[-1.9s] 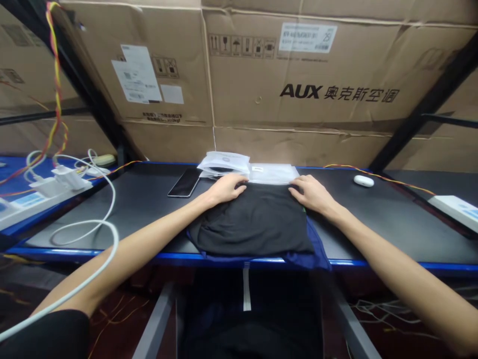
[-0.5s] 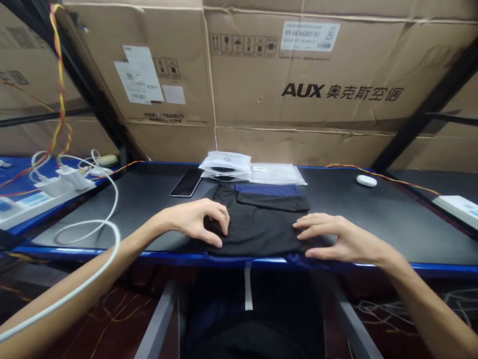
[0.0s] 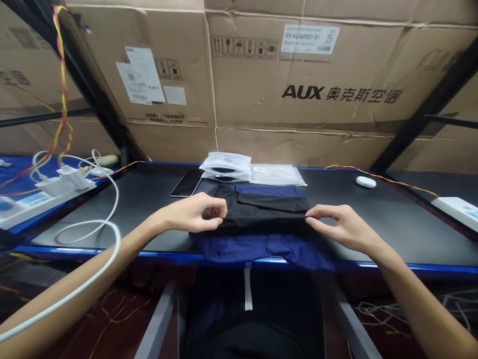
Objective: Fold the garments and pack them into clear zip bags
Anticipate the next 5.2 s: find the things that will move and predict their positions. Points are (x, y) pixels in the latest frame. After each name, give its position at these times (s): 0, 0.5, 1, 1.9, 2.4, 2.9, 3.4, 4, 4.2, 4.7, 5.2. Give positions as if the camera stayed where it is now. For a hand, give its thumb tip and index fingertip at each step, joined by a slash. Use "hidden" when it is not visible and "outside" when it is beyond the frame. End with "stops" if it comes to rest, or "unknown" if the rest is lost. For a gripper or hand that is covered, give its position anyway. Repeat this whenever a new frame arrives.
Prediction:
black garment: (258, 215) (256, 210) (240, 208) (276, 211) (273, 212) (279, 211) (293, 206) (284, 214) (283, 215) (285, 217) (286, 214)
clear zip bag: (278, 176) (278, 176) (278, 176) (278, 176) (278, 176) (278, 176) (278, 176) (278, 176) (278, 176) (278, 176) (283, 184)
left hand: (221, 222)/(222, 224) (223, 203)/(223, 199) (212, 210)/(189, 215) (266, 220)/(265, 214) (247, 205)/(228, 212) (257, 197)/(250, 196) (303, 240)/(307, 220) (248, 223)/(251, 201) (248, 217)/(249, 198) (264, 196)/(262, 185) (255, 199)/(267, 194)
right hand: (307, 220)/(306, 223) (301, 214)/(300, 212) (254, 223)/(247, 205) (291, 217)/(282, 206) (294, 217)/(286, 206) (305, 212)/(297, 200) (313, 215)/(307, 204) (287, 227)/(272, 207) (285, 231)/(271, 209) (288, 239)/(272, 208) (296, 227)/(274, 209)

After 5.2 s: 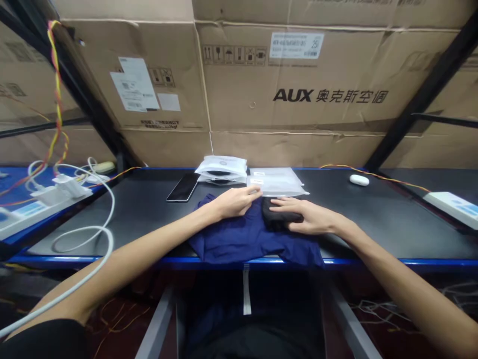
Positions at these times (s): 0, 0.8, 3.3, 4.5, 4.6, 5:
black garment: (281, 214) (287, 199) hidden (255, 200) (256, 201) (260, 201)
clear zip bag: (276, 185) (254, 187) (255, 183) (256, 189) (258, 189) (260, 189)
left hand: (250, 201)/(262, 195) (244, 199)/(241, 202) (237, 198)/(243, 196) (229, 199)/(241, 195) (230, 201)/(249, 192) (253, 200)/(257, 195)
right hand: (290, 227)/(269, 210) (291, 200)/(287, 203) unknown

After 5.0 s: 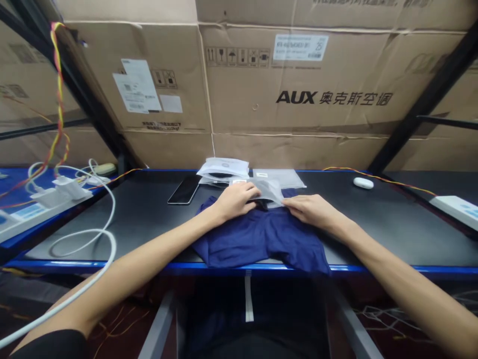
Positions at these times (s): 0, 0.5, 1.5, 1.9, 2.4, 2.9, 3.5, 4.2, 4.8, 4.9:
clear zip bag: (264, 191) (255, 189) (263, 191) (260, 192) (260, 190) (234, 165) (227, 161) (223, 161) stops
left hand: (256, 203)/(260, 198) (271, 205)/(280, 202) (244, 201)/(244, 203) (232, 201)/(239, 196) (247, 197)/(259, 188) (223, 167)/(233, 160) (227, 172)/(228, 161) (251, 223)/(256, 204) (242, 194)/(242, 191) (242, 196)/(242, 193)
right hand: (291, 207)/(281, 205) (290, 207)/(287, 210) (294, 207)/(296, 213) (292, 208)/(293, 213) (293, 204)/(292, 208) (289, 208)/(286, 210) (280, 214)/(275, 209) (274, 228)/(266, 207) (290, 193)/(284, 190) (291, 194)/(287, 190)

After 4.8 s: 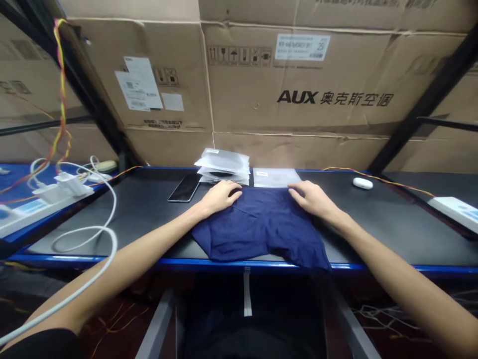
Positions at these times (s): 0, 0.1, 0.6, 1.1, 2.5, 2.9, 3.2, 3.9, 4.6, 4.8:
navy blue garment: (258, 224) (258, 225) (257, 229) (258, 232) (257, 214) (255, 212) (242, 214) (249, 210) (269, 211) (261, 211)
left hand: (241, 192)/(242, 190) (241, 194)/(242, 192) (238, 194)/(241, 190) (236, 211)/(240, 212) (224, 206)/(222, 204) (216, 208)/(208, 196) (216, 211)/(195, 215) (224, 195)/(227, 181) (265, 211)/(264, 206) (245, 198)/(237, 201)
right hand: (289, 193)/(284, 189) (291, 193)/(286, 189) (291, 196)/(289, 194) (292, 219)/(286, 218) (299, 211)/(296, 212) (292, 205)/(289, 205) (253, 226)/(246, 209) (268, 218)/(266, 204) (283, 212)/(280, 200) (280, 212)/(277, 200)

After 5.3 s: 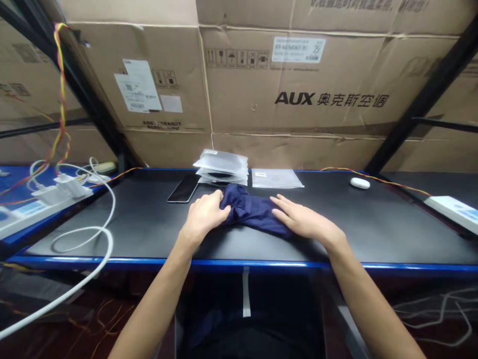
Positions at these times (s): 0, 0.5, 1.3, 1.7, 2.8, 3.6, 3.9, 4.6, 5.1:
navy blue garment: (255, 210) (266, 211) (262, 215) (277, 210) (278, 215) (260, 219) (257, 212) (255, 199) (254, 192)
clear zip bag: (276, 178) (276, 178) (276, 178) (276, 178) (254, 192) (257, 189) (258, 188) (262, 186) (258, 187)
left hand: (227, 206)/(221, 207) (276, 234)/(275, 213) (239, 220)/(238, 204) (261, 205)/(263, 190) (241, 208)/(247, 208) (241, 209)/(255, 206) (241, 204)/(251, 195) (241, 203)/(248, 199) (239, 204)/(246, 200)
right hand: (274, 211)/(272, 198) (284, 213)/(283, 201) (263, 225)/(260, 207) (279, 220)/(276, 203) (288, 226)/(273, 209) (271, 231)/(249, 214) (266, 223)/(250, 205) unknown

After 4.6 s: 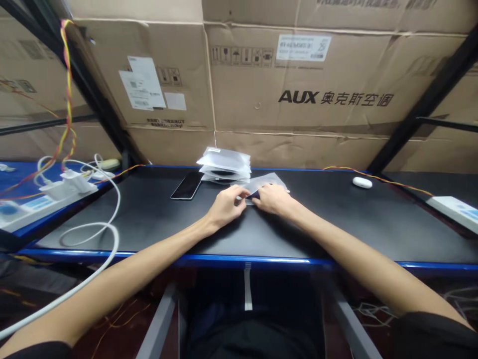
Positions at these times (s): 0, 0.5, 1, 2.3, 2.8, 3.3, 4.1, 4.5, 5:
navy blue garment: (257, 197) (256, 190) (261, 187) hidden hidden hidden hidden hidden hidden
clear zip bag: (265, 183) (261, 185) (263, 187) (254, 191) (260, 194) (262, 195) (232, 156) (229, 154) (227, 155)
left hand: (244, 200)/(251, 197) (242, 201)/(248, 198) (238, 202)/(244, 200) (275, 207)/(271, 207) (234, 205)/(236, 207) (245, 207)/(256, 192) (223, 156)/(232, 150) (231, 168)/(229, 154) (234, 165)/(229, 149)

